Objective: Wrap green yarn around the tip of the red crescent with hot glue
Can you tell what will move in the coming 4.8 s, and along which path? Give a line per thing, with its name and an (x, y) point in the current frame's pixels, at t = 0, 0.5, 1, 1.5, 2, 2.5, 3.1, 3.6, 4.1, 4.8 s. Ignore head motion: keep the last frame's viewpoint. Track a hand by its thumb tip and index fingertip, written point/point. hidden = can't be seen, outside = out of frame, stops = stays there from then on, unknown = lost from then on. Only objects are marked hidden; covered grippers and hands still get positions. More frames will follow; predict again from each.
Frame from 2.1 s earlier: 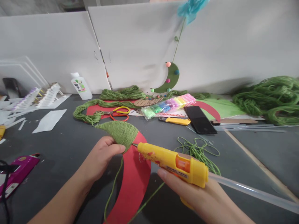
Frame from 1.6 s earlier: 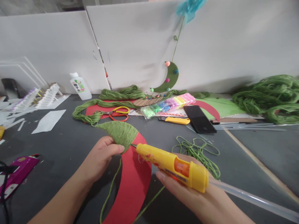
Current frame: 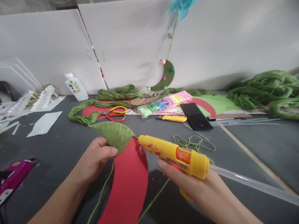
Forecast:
red crescent cutout with yarn-wrapped tip: (130, 166) (130, 166) (128, 164) (111, 121) (110, 115) (106, 112) (125, 154) (127, 132) (127, 131) (129, 134)
yellow hot glue gun: (178, 157) (178, 157) (176, 154) (168, 141) (111, 182) (99, 188) stops
loose green yarn strand: (193, 144) (193, 144) (193, 144) (193, 144) (193, 144) (186, 156) (192, 155) (188, 157) (192, 156) (191, 147)
left hand: (119, 149)/(110, 151) (120, 149)/(117, 148) (118, 152)/(119, 148) (101, 120)/(99, 123) (100, 120)/(101, 121) (99, 125)/(102, 131) (116, 136)/(112, 147) (121, 139)/(123, 145) (121, 139)/(128, 140) (119, 141)/(129, 142)
right hand: (158, 158)/(151, 159) (158, 157)/(150, 158) (159, 154)/(154, 161) (165, 154)/(159, 144) (124, 194)/(116, 179) (114, 156)/(111, 155) (113, 155)/(120, 152) (124, 152)/(124, 158) (129, 148)/(128, 153) (129, 150)/(128, 158)

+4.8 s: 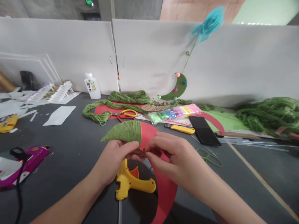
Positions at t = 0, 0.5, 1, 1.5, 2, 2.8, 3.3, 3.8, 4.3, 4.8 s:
red crescent cutout with yarn-wrapped tip: (150, 138) (157, 156) (159, 168) (161, 171) (156, 171) (151, 175) (148, 174) (140, 171) (138, 169) (137, 167)
loose green yarn strand: (208, 158) (208, 164) (211, 156) (213, 157) (216, 158) (185, 173) (185, 170) (185, 171) (186, 167) (186, 167)
left hand: (141, 142)/(149, 145) (145, 146)/(153, 148) (145, 147)/(152, 145) (145, 153)/(154, 148) (142, 158)/(143, 160) (140, 163)/(149, 159) (143, 156)/(152, 149) (146, 151)/(147, 147) (144, 147)/(145, 146) (143, 145)/(145, 140)
right hand: (150, 153)/(150, 160) (145, 153)/(145, 160) (153, 148)/(155, 156) (154, 148)/(154, 151) (157, 149)/(158, 155) (157, 149)/(163, 157) (159, 146)/(166, 153) (153, 144)/(158, 154) (162, 129)/(161, 138) (148, 141)/(144, 135)

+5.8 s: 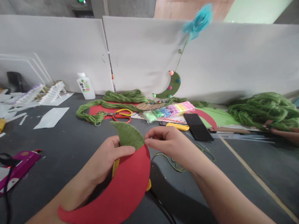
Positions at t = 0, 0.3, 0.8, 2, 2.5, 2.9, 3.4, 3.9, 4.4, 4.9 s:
red crescent cutout with yarn-wrapped tip: (133, 171) (138, 170) (131, 169) (140, 171) (135, 169) (134, 169) (135, 168) (133, 168) (134, 168) (144, 166)
loose green yarn strand: (177, 165) (176, 164) (199, 152) (200, 152) (197, 157) (196, 158) (198, 158) (198, 158) (200, 156) (202, 153)
left hand: (138, 149)/(139, 147) (138, 153)/(143, 144) (140, 147)/(139, 144) (140, 149)/(143, 142) (138, 148)/(142, 141) (137, 145)/(137, 146) (138, 146)/(138, 144) (138, 145)/(138, 147) (138, 148)/(138, 144) (137, 147)/(137, 148)
right hand: (146, 141)/(145, 144) (148, 137)/(149, 143) (145, 142)/(144, 145) (144, 143)/(146, 145) (141, 145)/(141, 144) (140, 146)/(141, 146) (142, 141)/(141, 143) (141, 144)/(141, 145) (142, 140)/(141, 145) (148, 135)/(150, 138)

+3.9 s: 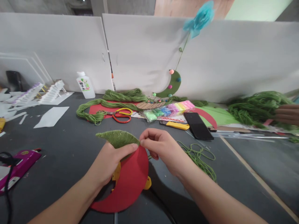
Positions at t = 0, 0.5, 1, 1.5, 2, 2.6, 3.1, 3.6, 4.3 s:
red crescent cutout with yarn-wrapped tip: (134, 167) (134, 167) (144, 164) (145, 163) (141, 167) (152, 181) (165, 157) (148, 144) (141, 116)
loose green yarn strand: (199, 157) (200, 155) (202, 151) (204, 152) (213, 167) (221, 175) (226, 175) (218, 174) (204, 162)
left hand: (138, 144)/(138, 146) (138, 147)/(138, 143) (137, 146)/(137, 146) (138, 144)/(135, 148) (143, 148)/(147, 141) (160, 158)/(160, 151) (135, 130)/(129, 138) (154, 147)/(159, 147) (132, 131)/(133, 134)
right hand: (142, 142)/(142, 144) (142, 139)/(141, 143) (148, 134)/(150, 137) (152, 130)/(153, 133) (150, 135)/(152, 139) (163, 147)/(164, 150) (180, 135)/(180, 139) (157, 154)/(152, 155) (152, 147)/(150, 143)

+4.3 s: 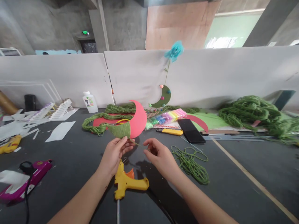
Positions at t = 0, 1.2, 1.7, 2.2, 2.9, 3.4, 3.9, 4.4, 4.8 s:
red crescent cutout with yarn-wrapped tip: (135, 124) (135, 130) (134, 134) (147, 150) (144, 133) stops
yellow hot glue gun: (126, 182) (149, 149) (164, 150) (167, 145) (158, 153) (155, 154) stops
left hand: (129, 136)/(130, 140) (126, 136)/(127, 139) (125, 139)/(126, 143) (137, 151)/(143, 150) (127, 138)/(128, 141) (129, 140)/(129, 144) (130, 140)/(130, 144) stops
right hand: (146, 150)/(144, 146) (147, 157)/(143, 154) (152, 152)/(151, 151) (155, 145)/(150, 144) (149, 156)/(148, 160) (147, 157)/(147, 162) (147, 156)/(146, 162) (147, 157)/(146, 163) (147, 157)/(144, 162)

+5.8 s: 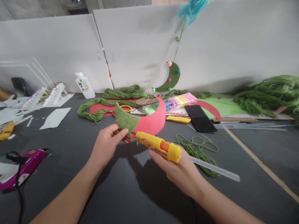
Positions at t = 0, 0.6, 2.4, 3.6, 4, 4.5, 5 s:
red crescent cutout with yarn-wrapped tip: (147, 124) (147, 125) (134, 141) (135, 142) (134, 142) (134, 142) (142, 130)
yellow hot glue gun: (160, 147) (164, 142) (167, 144) (165, 146) (167, 145) (164, 146) (158, 151)
left hand: (128, 129)/(131, 133) (127, 129)/(130, 132) (120, 129)/(125, 119) (121, 129)/(125, 120) (120, 129)/(125, 120) (121, 129)/(126, 119) (123, 126)/(126, 121)
right hand: (150, 150)/(146, 156) (155, 144)/(160, 157) (156, 146)/(149, 150) (154, 149)/(149, 154) (156, 147)/(149, 152) (153, 150)/(151, 160) (149, 156)/(149, 160)

